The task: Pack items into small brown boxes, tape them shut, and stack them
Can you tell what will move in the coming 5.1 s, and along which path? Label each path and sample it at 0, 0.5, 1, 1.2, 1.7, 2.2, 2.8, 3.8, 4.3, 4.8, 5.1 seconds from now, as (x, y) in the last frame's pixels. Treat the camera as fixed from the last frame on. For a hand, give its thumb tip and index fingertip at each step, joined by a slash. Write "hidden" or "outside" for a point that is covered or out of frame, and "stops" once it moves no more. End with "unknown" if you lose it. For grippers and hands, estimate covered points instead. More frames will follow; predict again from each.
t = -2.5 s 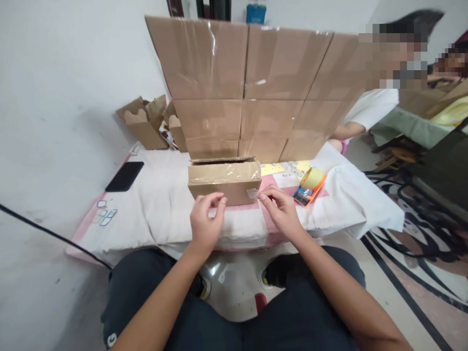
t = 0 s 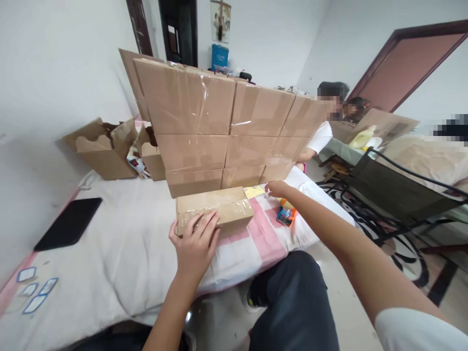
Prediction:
small brown cardboard box: (214, 212) (220, 211) (220, 211) (221, 211) (218, 214) (218, 212) (219, 214) (231, 227) (228, 234) (259, 225) (444, 198)
small blue-edged white label: hidden hidden hidden (262, 187) (253, 215) (247, 207) (246, 219) (233, 245) hidden hidden hidden
left hand: (216, 228)/(221, 215) (216, 227)/(221, 211) (215, 228)/(219, 213) (214, 227)/(217, 213) (206, 230)/(208, 219) (205, 230)/(207, 220) (205, 232)/(205, 219) (239, 248)/(217, 235) (238, 249)/(211, 229) (259, 241)/(238, 215) (363, 215)/(363, 187)

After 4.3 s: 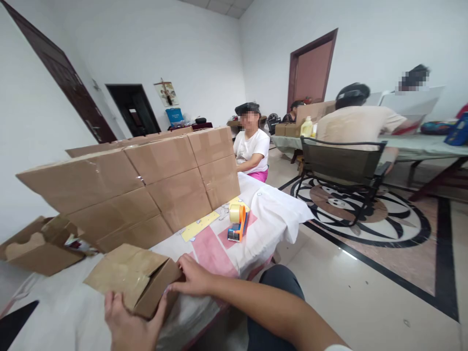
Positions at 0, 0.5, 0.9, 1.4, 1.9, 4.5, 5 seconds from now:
small brown cardboard box: (133, 281) (152, 258) (250, 184) (263, 186) (255, 176) (253, 179) (253, 179)
small brown cardboard box: (40, 248) (40, 248) hidden hidden hidden hidden (132, 293)
silvery white snack pouch: hidden hidden hidden hidden hidden (55, 259) (110, 242)
small blue-edged white label: hidden hidden hidden (276, 199) (267, 185) hidden hidden
left hand: (166, 291)/(122, 284) (178, 272)/(150, 256) (262, 205)/(244, 184) (272, 199)/(262, 185) (266, 185)/(254, 174) unknown
right hand: (166, 299)/(176, 272) (177, 279)/(183, 260) (264, 206)/(264, 196) (278, 207)/(286, 200) (277, 208)/(282, 203) (97, 253)/(92, 254) (159, 230)/(172, 229)

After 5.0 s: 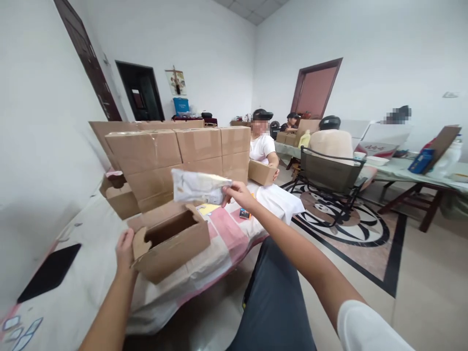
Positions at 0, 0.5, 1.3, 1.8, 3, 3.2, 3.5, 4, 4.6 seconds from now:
small brown cardboard box: (170, 242) (173, 246) (174, 246) (175, 245) (176, 241) (177, 242) (180, 241) stops
silvery white snack pouch: (200, 187) (172, 216) (172, 234) (183, 227) hidden hidden hidden hidden hidden
left hand: (131, 229)/(136, 229) (134, 228)/(143, 221) (146, 238)/(152, 241) (131, 236)/(140, 243) (140, 236)/(150, 238) (149, 236)/(157, 228) (150, 230)/(141, 218) (157, 237)/(162, 237) (176, 243)/(175, 231)
right hand: (221, 188)/(221, 192) (187, 206)/(194, 210) (190, 222)/(190, 222) (197, 223)/(193, 219) (192, 230)/(190, 219) unknown

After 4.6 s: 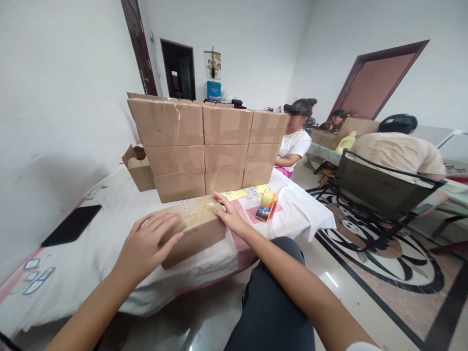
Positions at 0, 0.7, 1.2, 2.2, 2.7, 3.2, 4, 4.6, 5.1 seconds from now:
small brown cardboard box: (189, 230) (190, 216) stops
orange and blue tape dispenser: (266, 205) (264, 205) (246, 236) (254, 223) (258, 215) (262, 210) (265, 211) (263, 216) (270, 206)
strip of clear tape: hidden hidden hidden hidden (255, 238) (263, 235) (259, 242) (254, 247) (243, 243)
left hand: (181, 233)/(184, 218) (186, 213)/(187, 200) (250, 237)/(244, 204) (254, 235)/(255, 238) (255, 232)/(257, 238) (265, 238)/(264, 254) (259, 242)/(261, 244) (253, 244)/(256, 245) (243, 240)/(245, 242)
right hand: (216, 213)/(213, 193) (265, 193)/(265, 200) (254, 216)/(246, 229) (269, 207)/(249, 214) (269, 203)/(251, 213) (278, 197)/(260, 203) (271, 199)/(265, 199) (270, 200)/(263, 202) (278, 189)/(270, 193)

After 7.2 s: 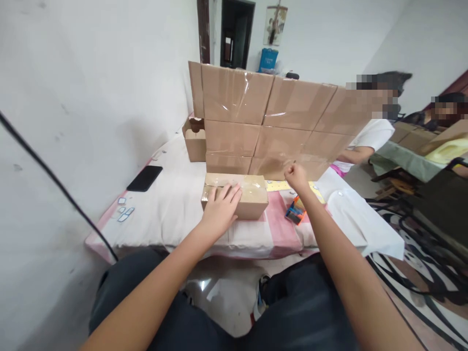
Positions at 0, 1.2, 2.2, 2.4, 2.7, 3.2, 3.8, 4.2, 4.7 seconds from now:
small brown cardboard box: (235, 196) (236, 184) (234, 187) (234, 186) (234, 187) (232, 190) (228, 189) stops
small blue-edged white label: hidden hidden (257, 195) (256, 195) (253, 199) (251, 204) (248, 207) (245, 209) (242, 211)
left hand: (233, 212)/(244, 191) (231, 203)/(241, 183) (229, 204)/(235, 184) (229, 204)/(236, 185) (225, 202)/(232, 186) (223, 204)/(229, 190) (239, 215)/(240, 200) (237, 215)/(240, 200) (240, 215)/(236, 197)
right hand: (285, 172)/(282, 172) (267, 193)/(268, 196) (262, 200)/(258, 201) (259, 203)/(257, 202) (256, 205)/(254, 203) (250, 207)/(247, 191) (239, 216)/(241, 205) (240, 213)/(241, 205) (243, 212)/(245, 206)

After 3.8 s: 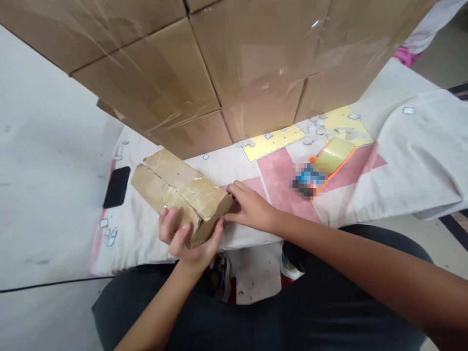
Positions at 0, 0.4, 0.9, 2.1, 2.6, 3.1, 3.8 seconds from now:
small brown cardboard box: (183, 195) (181, 193) (182, 193) (186, 187) (189, 187) (191, 188) outside
small blue-edged white label: (231, 202) (226, 208) (221, 215) hidden (216, 219) (224, 218) hidden
left hand: (220, 218)/(193, 222) (217, 219)/(197, 218) (221, 217)/(187, 217) (216, 217)/(190, 213) (218, 233)/(188, 211) (211, 246)/(196, 206) (249, 223)/(247, 218)
right hand: (222, 218)/(223, 199) (222, 213)/(224, 199) (227, 211)/(228, 200) (223, 212)/(230, 198) (225, 221)/(223, 188) (209, 237)/(232, 181) outside

